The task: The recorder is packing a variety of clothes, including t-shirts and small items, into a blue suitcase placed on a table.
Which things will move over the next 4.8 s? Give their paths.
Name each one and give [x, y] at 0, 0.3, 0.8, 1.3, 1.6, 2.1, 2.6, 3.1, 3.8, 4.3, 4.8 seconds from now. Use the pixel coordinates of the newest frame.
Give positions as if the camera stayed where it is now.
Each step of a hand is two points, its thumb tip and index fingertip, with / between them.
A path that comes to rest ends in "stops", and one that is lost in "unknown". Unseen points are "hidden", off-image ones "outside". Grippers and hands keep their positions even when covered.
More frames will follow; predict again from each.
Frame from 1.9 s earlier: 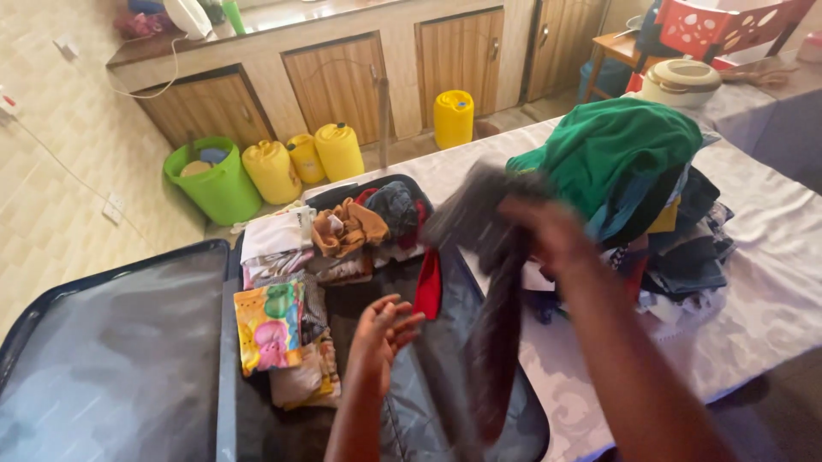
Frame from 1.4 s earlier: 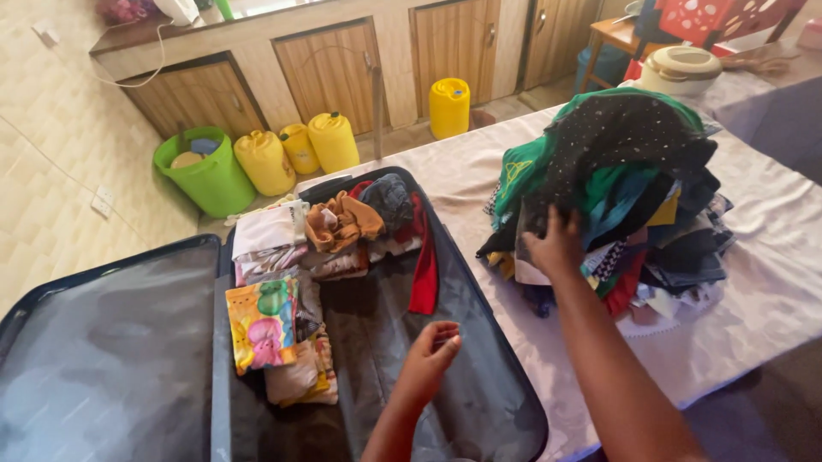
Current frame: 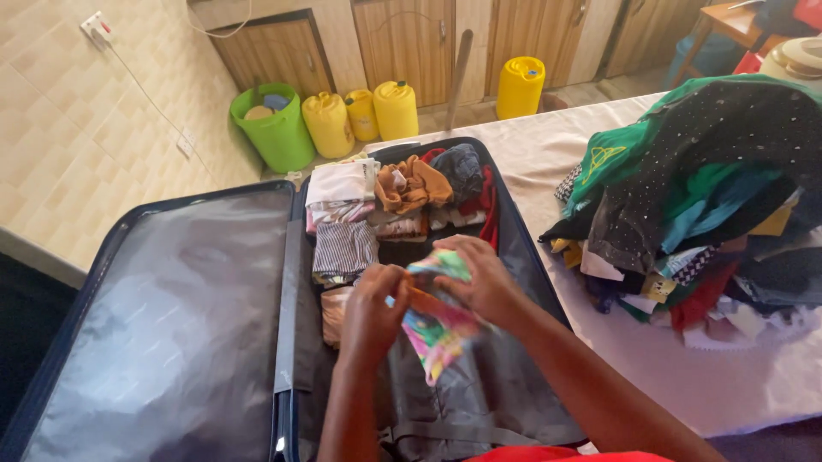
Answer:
colorful bunny-print garment: [437, 314] [449, 305] [446, 303] [448, 267] [435, 285] [452, 289] [462, 310] [470, 258] [438, 277] [697, 126] [680, 137]
left hand: [403, 282]/[399, 278] [418, 287]/[409, 277] [436, 283]/[420, 280] [458, 282]/[442, 276] [443, 284]/[444, 270] [410, 280]/[416, 276] [472, 293]/[453, 286] [370, 298]/[374, 285] [446, 246]/[446, 256] [465, 261]/[456, 249] [399, 241]/[404, 247]
right hand: [438, 281]/[439, 245] [450, 267]/[445, 264] [456, 292]/[435, 251] [458, 264]/[449, 260] [439, 298]/[435, 270] [478, 247]/[467, 247] [470, 294]/[458, 277] [597, 206]/[578, 211] [460, 295]/[453, 263] [657, 129]/[692, 111] [471, 222]/[467, 227]

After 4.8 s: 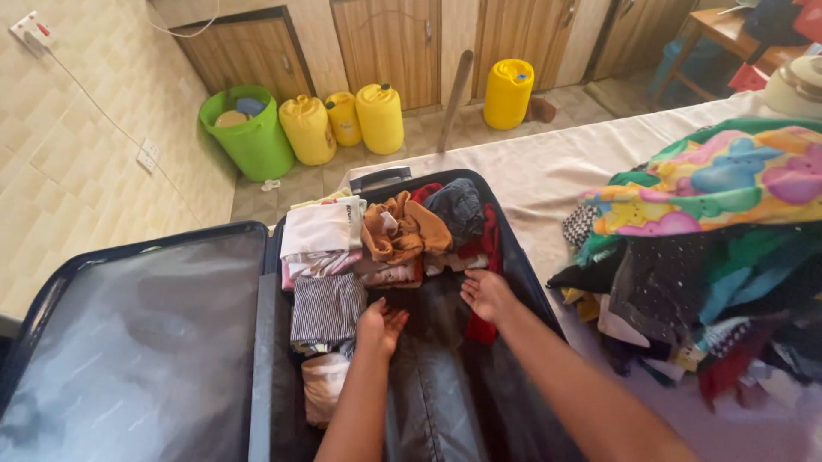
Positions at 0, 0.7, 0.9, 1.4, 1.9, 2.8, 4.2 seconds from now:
blue denim garment: [456, 209] [451, 222] [455, 252] [449, 346] [456, 402] [501, 461] outside
red long-sleeved top: [485, 250] [467, 251] [472, 287] outside outside outside [496, 437]
pale pinkish-white garment: [452, 263] [442, 276] [441, 310] outside stops
rust-brown garment: [403, 228] [394, 235] [387, 263] [387, 358] stops
pink patterned garment: [389, 272] [398, 276] [394, 313] outside stops
left hand: [385, 298]/[391, 302] [377, 276]/[384, 274] [387, 314]/[395, 316] [413, 438]/[419, 449] [449, 431]/[427, 403] [413, 460]/[398, 394] outside
right hand: [468, 272]/[463, 274] [453, 282]/[451, 281] [461, 308]/[461, 304] [445, 409]/[462, 413] [475, 397]/[478, 379] [490, 438]/[492, 410] [507, 414]/[506, 407]

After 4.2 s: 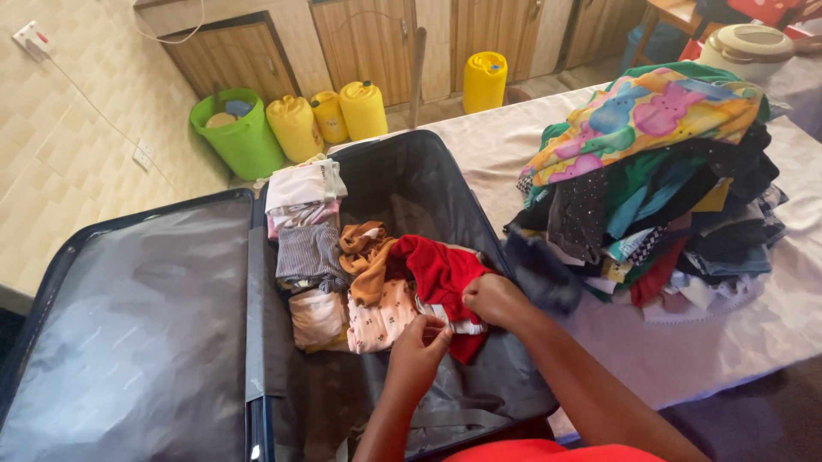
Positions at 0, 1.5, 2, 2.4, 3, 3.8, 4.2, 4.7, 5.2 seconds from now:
red long-sleeved top: [443, 280] [443, 303] [439, 315] [479, 285] [686, 77] [612, 118] stops
pale pinkish-white garment: [447, 318] [447, 318] [447, 318] [447, 318] [447, 318] [455, 283] [430, 286] [408, 305] [457, 336]
left hand: [450, 331]/[446, 329] [359, 260]/[364, 255] [421, 277]/[431, 256] [447, 266]/[436, 237] [484, 298]/[476, 282] [459, 335]/[448, 334] [420, 304]/[408, 306] [320, 245]/[333, 235] [387, 276]/[385, 269]
right hand: [465, 300]/[466, 298] [504, 229]/[493, 223] [441, 274]/[422, 261] [471, 291]/[455, 277] [587, 174]/[629, 143] [457, 294]/[471, 281] [441, 273]/[425, 264] [490, 271]/[477, 278] [485, 255]/[471, 251]

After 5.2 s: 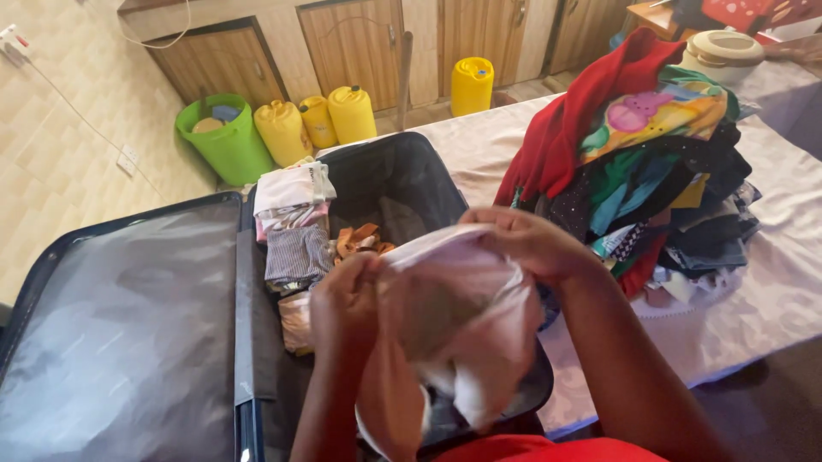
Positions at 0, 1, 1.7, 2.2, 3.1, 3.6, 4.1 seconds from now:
pale pinkish-white garment: [447, 321] [381, 320] [421, 251] [487, 206] [524, 224] [521, 237] [530, 250]
rust-brown garment: [361, 241] [361, 241] [361, 241] [361, 241] [361, 241] [361, 241] [387, 268]
left hand: [378, 270]/[377, 264] [345, 277]/[351, 297] [349, 286]/[374, 280] [373, 268]/[396, 251] [433, 318]/[442, 324] [390, 313]/[371, 299] [438, 300]/[449, 299]
right hand: [474, 247]/[461, 244] [457, 268]/[447, 268] [472, 261]/[450, 277] [543, 183]/[531, 173] [486, 274]/[484, 253] [526, 256]/[521, 252] [453, 269]/[443, 276]

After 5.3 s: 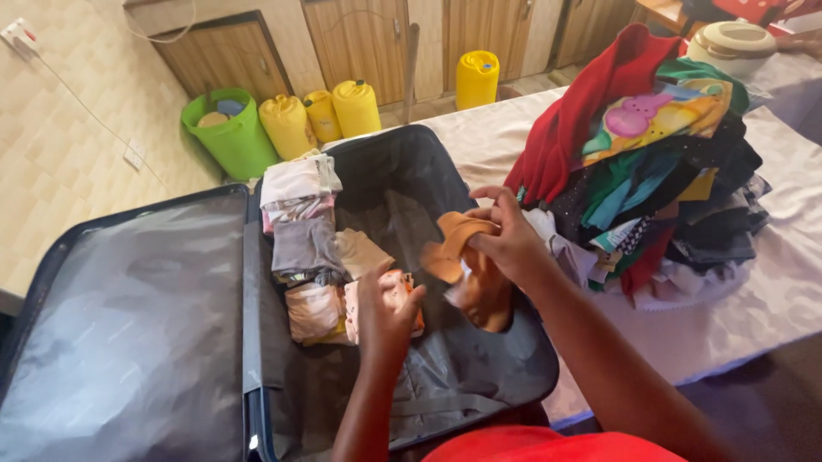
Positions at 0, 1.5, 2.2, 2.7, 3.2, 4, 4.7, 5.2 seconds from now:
rust-brown garment: [470, 267] [467, 299] [443, 324] [455, 303] [504, 252] [531, 241] stops
pink patterned garment: [372, 308] [372, 308] [372, 308] [372, 308] [372, 308] [383, 307] [446, 313] [433, 314]
left hand: [420, 289]/[386, 263] [386, 272]/[382, 268] [377, 304]/[373, 302] [444, 305]/[439, 280] [371, 289]/[357, 281] [370, 325]/[364, 326] [420, 302]/[411, 306] [412, 280]/[415, 269]
right hand: [471, 237]/[473, 199] [509, 228]/[491, 230] [491, 295]/[492, 283] [462, 277]/[440, 267] [508, 233]/[504, 197] [433, 331]/[426, 303] [450, 261]/[443, 263] [431, 308]/[434, 295]

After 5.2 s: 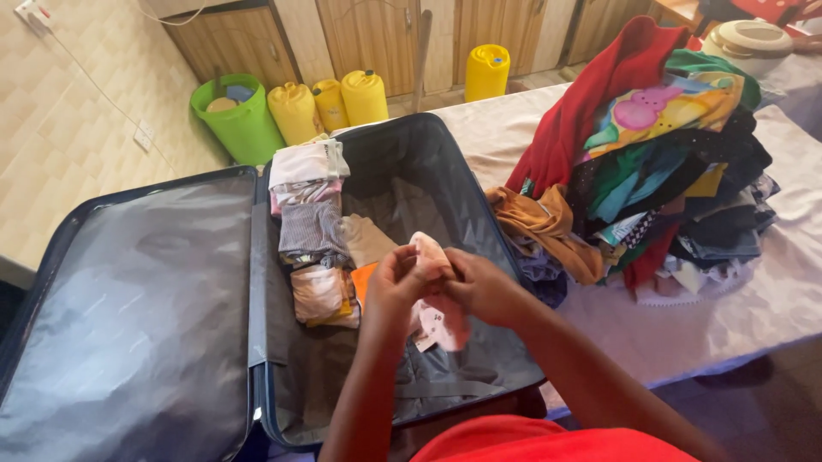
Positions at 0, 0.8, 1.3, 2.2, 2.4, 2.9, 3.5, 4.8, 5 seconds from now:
pink patterned garment: [437, 290] [431, 261] [447, 249] [596, 127] [558, 217] [551, 226] stops
bright orange shirt with black lettering: [365, 280] [365, 280] [365, 280] [365, 280] [390, 282] [386, 278] [415, 286] [430, 281] [439, 276]
left hand: [416, 259]/[420, 249] [338, 261]/[349, 253] [345, 222]/[332, 212] [400, 278]/[383, 268] [402, 311]/[373, 302] [393, 301]/[396, 303] [439, 323]/[436, 287] [400, 267]/[406, 259] [408, 292]/[410, 261]
right hand: [434, 288]/[437, 275] [531, 186]/[530, 179] [491, 215]/[481, 207] [576, 120]/[597, 96] [485, 226]/[496, 196] [407, 300]/[415, 286] [422, 272]/[417, 264] [439, 259]/[429, 254] [456, 252]/[449, 249]

